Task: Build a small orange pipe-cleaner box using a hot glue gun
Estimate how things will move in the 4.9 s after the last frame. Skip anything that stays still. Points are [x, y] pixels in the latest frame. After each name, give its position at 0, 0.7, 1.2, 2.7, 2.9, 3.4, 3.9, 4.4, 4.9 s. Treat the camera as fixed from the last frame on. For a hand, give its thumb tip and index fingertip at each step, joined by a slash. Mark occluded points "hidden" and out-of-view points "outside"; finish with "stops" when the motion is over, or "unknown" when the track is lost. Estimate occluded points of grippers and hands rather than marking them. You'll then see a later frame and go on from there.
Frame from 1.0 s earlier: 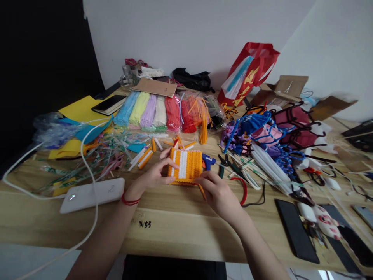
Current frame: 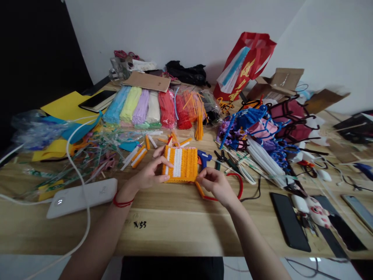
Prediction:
orange pipe-cleaner strip: [181, 181] [181, 182] [180, 182] [180, 179] [180, 179] [181, 180] [181, 179] [200, 181] [183, 200]
left hand: [169, 177]/[171, 168] [168, 176]/[170, 167] [168, 175]/[170, 167] [175, 177]/[174, 180] [175, 177]/[174, 180] [172, 176]/[174, 179] [170, 175]/[176, 167] [172, 178]/[177, 177] [175, 182]/[179, 174]
right hand: [196, 180]/[200, 181] [195, 180]/[200, 182] [191, 180]/[200, 183] [185, 178]/[189, 174] [186, 178]/[191, 171] [187, 177]/[192, 165] [194, 179]/[195, 169] [201, 158]/[208, 167] [201, 158]/[207, 163]

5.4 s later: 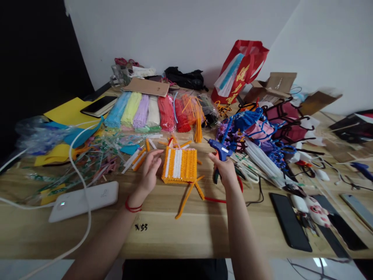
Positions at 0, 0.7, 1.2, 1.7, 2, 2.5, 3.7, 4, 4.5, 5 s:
blue hot glue gun: [220, 150] [192, 179] [191, 180] [193, 180] [195, 179] [198, 180] [205, 181] [206, 182] [229, 165] [233, 180]
left hand: [160, 160]/[162, 152] [167, 161]/[169, 149] stops
right hand: [210, 154]/[214, 159] [184, 190]/[192, 195] [182, 188]/[191, 193] [184, 188]/[187, 189] [186, 188]/[188, 188] [190, 189]/[193, 193] [197, 189]/[200, 190] [198, 192]/[202, 195] [228, 168]/[221, 179] [237, 180]/[229, 187]

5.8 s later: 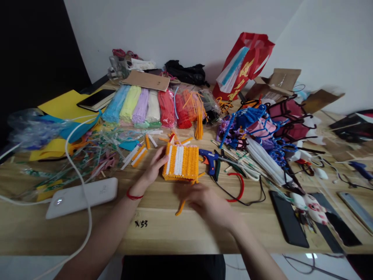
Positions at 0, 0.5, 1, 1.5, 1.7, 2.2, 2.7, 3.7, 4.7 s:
orange pipe-cleaner strip: [184, 201] [178, 207] [174, 178] [173, 176] stops
left hand: [169, 157]/[171, 146] [169, 157]/[170, 146] [168, 158]/[169, 144] [167, 172]/[169, 146] [167, 171]/[168, 146] [170, 176]/[169, 145] [166, 178]/[164, 146] [168, 173]/[167, 173] [168, 173]/[167, 173]
right hand: [196, 193]/[192, 199] [181, 204]/[177, 205] [185, 180]/[178, 179] [184, 175]/[181, 182] [184, 174]/[181, 181] [182, 173]/[181, 180] [182, 172]/[181, 178] stops

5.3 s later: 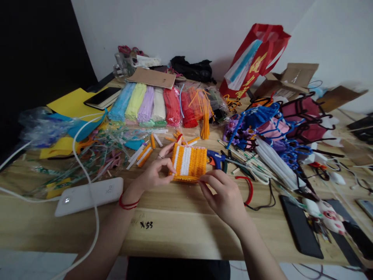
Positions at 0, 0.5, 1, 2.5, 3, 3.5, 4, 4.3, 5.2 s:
left hand: [174, 175]/[172, 175] [173, 175]/[172, 175] [174, 175]/[172, 175] [177, 176]/[175, 176] [175, 179]/[181, 177] stops
right hand: [202, 182]/[199, 183] [203, 183]/[204, 187] [203, 181]/[205, 188] [205, 182]/[210, 187] [205, 181]/[209, 186] [205, 182]/[209, 186] [206, 183]/[210, 189] stops

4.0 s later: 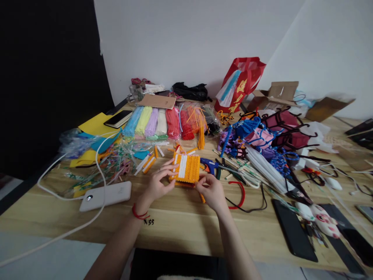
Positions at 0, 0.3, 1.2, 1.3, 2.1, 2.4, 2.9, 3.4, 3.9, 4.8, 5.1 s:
left hand: [174, 179]/[176, 178] [175, 179]/[176, 178] [176, 179]/[176, 178] [177, 178]/[176, 177] [178, 177]/[178, 177] [181, 177]/[180, 171] [183, 176]/[180, 168] [183, 177]/[180, 168] [183, 176]/[179, 167] [170, 179]/[174, 178] [171, 179]/[175, 177]
right hand: [197, 183]/[200, 187] [197, 183]/[199, 188] [196, 183]/[200, 188] [196, 183]/[200, 188] [196, 184]/[199, 188] [196, 183]/[200, 187] [196, 182]/[199, 186] [196, 183]/[198, 186] [195, 183]/[194, 178] [177, 180]/[173, 179] [177, 180]/[173, 178]

